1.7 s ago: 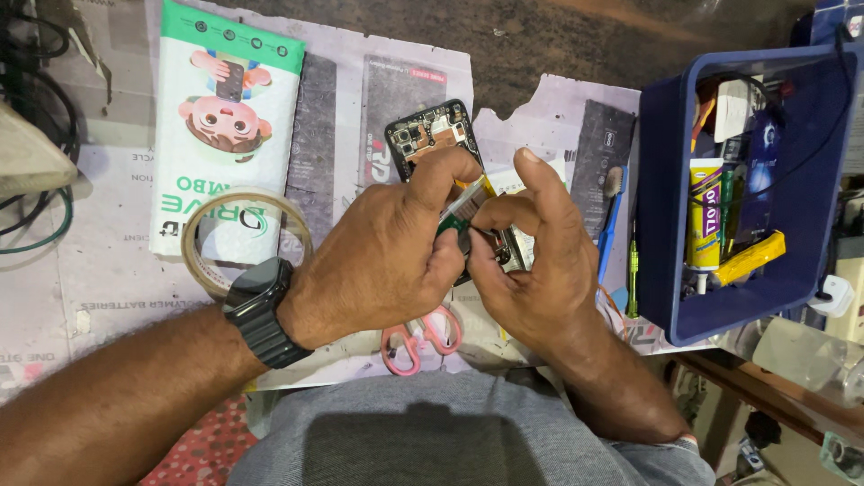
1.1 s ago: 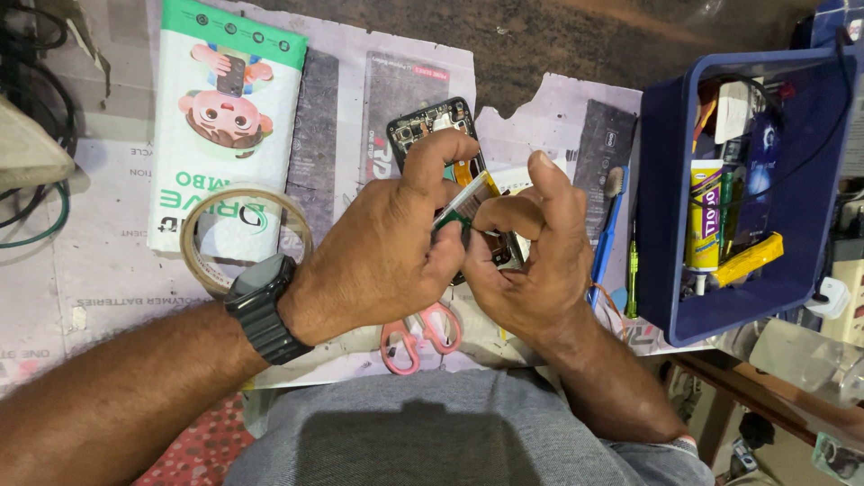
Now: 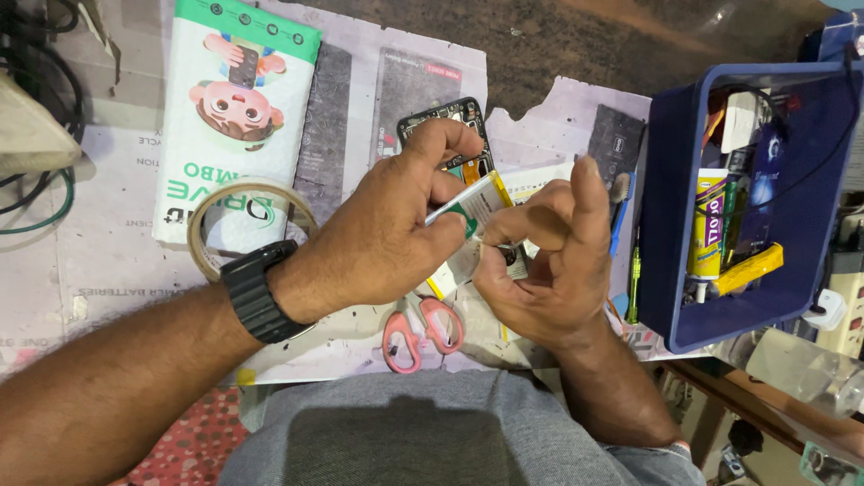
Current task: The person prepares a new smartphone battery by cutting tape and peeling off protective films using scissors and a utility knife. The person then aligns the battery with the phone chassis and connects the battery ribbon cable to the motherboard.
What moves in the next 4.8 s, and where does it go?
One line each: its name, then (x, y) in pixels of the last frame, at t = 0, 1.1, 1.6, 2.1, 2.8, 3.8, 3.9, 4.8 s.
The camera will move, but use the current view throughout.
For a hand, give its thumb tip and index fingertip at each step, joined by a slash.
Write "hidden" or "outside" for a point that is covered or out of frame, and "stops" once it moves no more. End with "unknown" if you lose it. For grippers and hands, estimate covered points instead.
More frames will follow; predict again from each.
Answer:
white phone battery with yellow edges: (462, 229) (461, 242) (460, 247) (458, 250) (461, 250) (462, 249) (461, 250) (469, 242)
left hand: (457, 219)/(470, 142) (457, 225)/(480, 154) (461, 228)/(483, 165) (460, 230)/(483, 167) (457, 233)/(482, 167) (478, 266)/(472, 248) (477, 260)/(474, 248) (465, 254)/(463, 243)
right hand: (488, 240)/(590, 157) (497, 253)/(604, 143) (505, 259)/(601, 144) (507, 263)/(602, 134) (501, 266)/(599, 138) (520, 264)/(569, 141) (519, 262)/(568, 142) (594, 255)/(659, 200)

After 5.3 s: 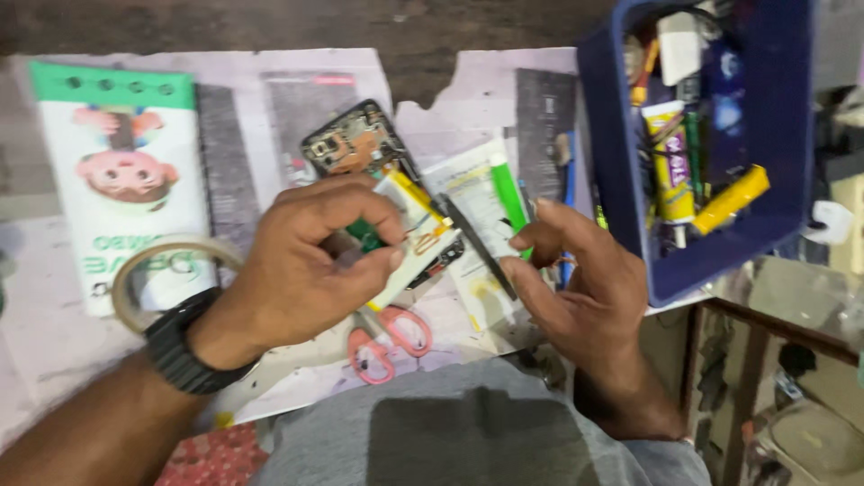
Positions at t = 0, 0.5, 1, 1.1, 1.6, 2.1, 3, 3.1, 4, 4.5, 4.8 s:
white phone battery with yellow edges: (398, 236) (401, 227) (403, 227) (405, 228) (393, 232) (384, 225) (380, 224) (380, 226) stops
green utility knife: (512, 203) (512, 203) (512, 203) (512, 203) (512, 203) (512, 203) (512, 203) (512, 203) (512, 203) (512, 203) (559, 175)
small orange flex cable: (427, 242) (424, 224) (427, 221) (428, 221) (417, 224) (408, 215) (405, 214) (407, 215) (409, 223) (417, 220) (415, 209)
left hand: (391, 253)/(390, 240) (395, 245)/(397, 220) (393, 244)/(395, 222) (394, 244)/(394, 223) (387, 245)/(387, 223) (382, 234)/(378, 210) (378, 233)/(376, 212) (380, 234)/(377, 211) (381, 240)/(380, 217) (385, 237)/(380, 219) (392, 231)/(382, 207)
right hand: (507, 254)/(546, 193) (453, 244)/(508, 150) (448, 245)/(516, 151) (453, 244)/(520, 155) (564, 220)/(592, 171) (519, 252)/(542, 194) (603, 235)/(634, 196) (586, 251)/(600, 211) (570, 252)/(607, 207) (544, 223)/(576, 160) (554, 219)/(615, 141)

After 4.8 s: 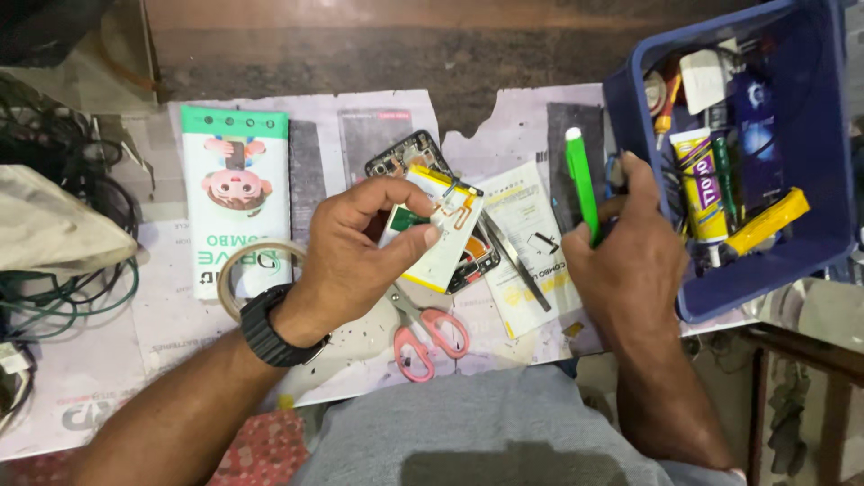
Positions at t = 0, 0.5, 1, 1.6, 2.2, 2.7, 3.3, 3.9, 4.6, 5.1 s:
green utility knife: (583, 186) (619, 179) (562, 199) (640, 195) (597, 172) (585, 169) (581, 168) (616, 178) (582, 176) (582, 176)
left hand: (437, 234)/(429, 213) (436, 234)/(430, 212) (434, 227)/(427, 203) (435, 231)/(405, 162) (439, 231)/(411, 157) (438, 232)/(402, 156) (436, 235)/(400, 157) (429, 225)/(388, 152) (436, 242)/(399, 165) (445, 249)/(408, 176)
right hand: (585, 233)/(639, 160) (606, 237)/(695, 131) (546, 232)/(627, 152) (589, 195)/(729, 121) (549, 185)/(651, 112) (546, 180)/(631, 109) (543, 179)/(611, 110) (568, 193)/(651, 103) (483, 224)/(553, 168) (486, 217)/(545, 173)

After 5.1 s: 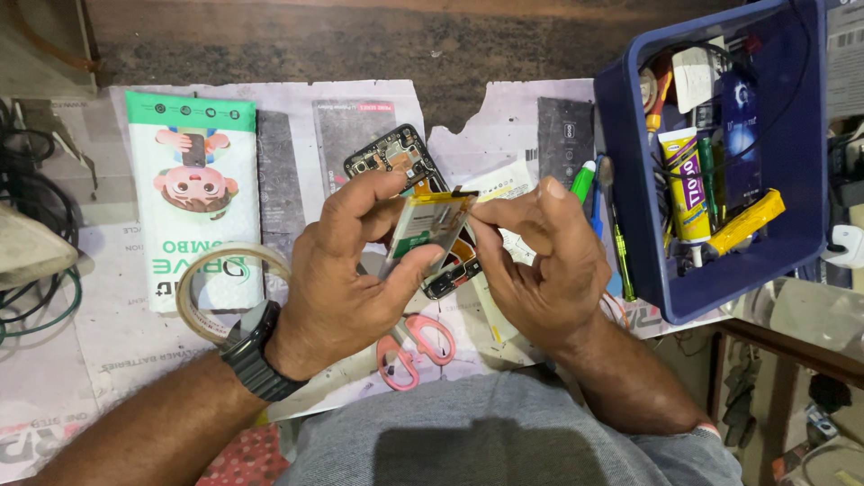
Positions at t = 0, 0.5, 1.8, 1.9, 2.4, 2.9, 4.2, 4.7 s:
white phone battery with yellow edges: (429, 232) (433, 232) (430, 239) (432, 236) (429, 234) (427, 229) (421, 223) (421, 215)
small orange flex cable: (459, 220) (460, 220) (459, 228) (459, 228) (462, 228) (461, 228) (448, 236) (458, 226)
left hand: (434, 256)/(393, 178) (440, 263)/(401, 176) (435, 255)/(385, 153) (434, 254)/(383, 150) (432, 250)/(382, 145) (431, 246)/(377, 140) (426, 241)/(418, 201) (424, 234)/(421, 223)
right hand: (478, 222)/(550, 181) (476, 216)/(555, 181) (473, 217)/(558, 182) (473, 217)/(557, 180) (473, 223)/(516, 183) (475, 223)/(534, 179) (474, 218)/(556, 177) (470, 223)/(545, 176)

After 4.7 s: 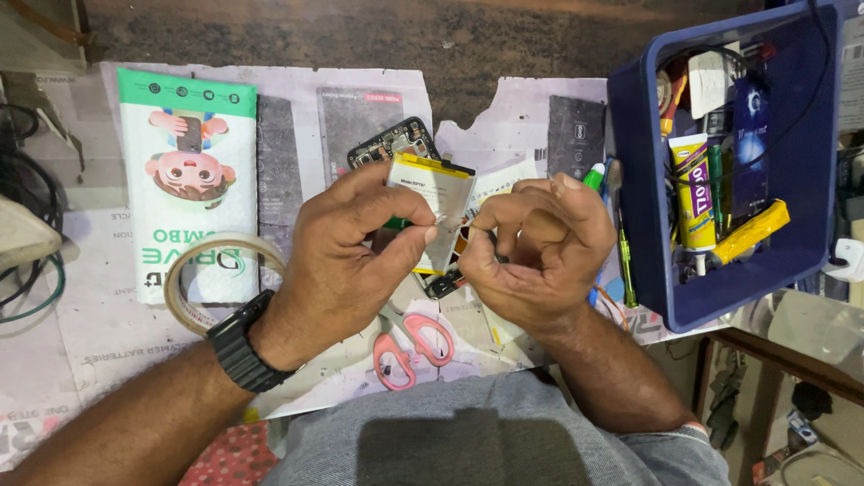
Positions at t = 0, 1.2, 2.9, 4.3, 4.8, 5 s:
white phone battery with yellow edges: (425, 213) (421, 212) outside outside outside outside
small orange flex cable: (464, 227) hidden (350, 448) (194, 411) stops
left hand: (427, 233)/(425, 222) (423, 252)/(418, 221) outside outside outside outside
right hand: (475, 223)/(560, 180) (474, 228)/(563, 179) (358, 420)/(344, 368) (215, 393)/(148, 351) (206, 402)/(146, 359) (206, 397)/(148, 364)

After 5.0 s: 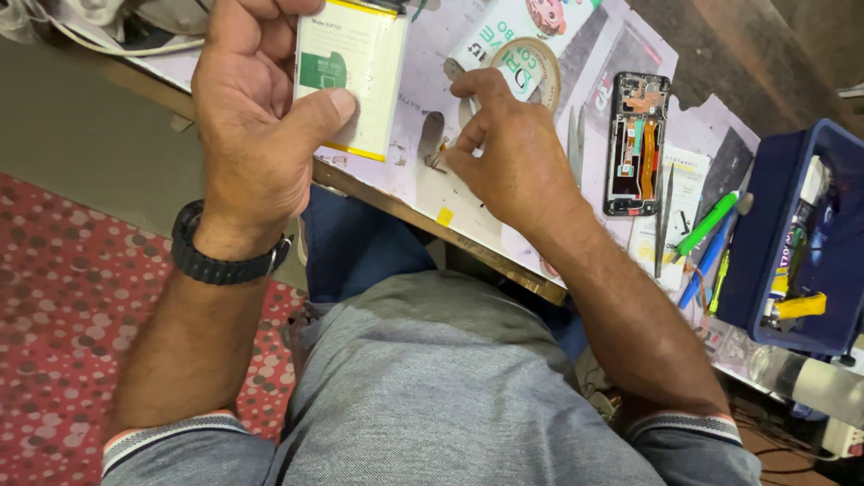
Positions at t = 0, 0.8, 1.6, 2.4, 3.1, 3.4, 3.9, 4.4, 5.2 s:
white phone battery with yellow edges: (348, 78) (486, 134) (602, 170) (607, 185) (609, 190) (613, 192) (627, 205) (675, 220) (687, 198)
left hand: (343, 98)/(307, 6) (477, 157)/(445, 32) (423, 151)/(440, 126) (409, 130)/(421, 110) (420, 150)/(416, 103) (412, 143)/(410, 105) (568, 154)/(584, 105) (682, 218)/(684, 208) (697, 172)/(711, 149)
right hand: (449, 155)/(460, 88) (512, 163)/(576, 44) (615, 177)/(682, 113) (624, 193)/(690, 122) (628, 197)/(690, 128) (633, 201)/(696, 134) (648, 218)/(716, 149) (686, 239)/(759, 183) (701, 205)/(787, 136)

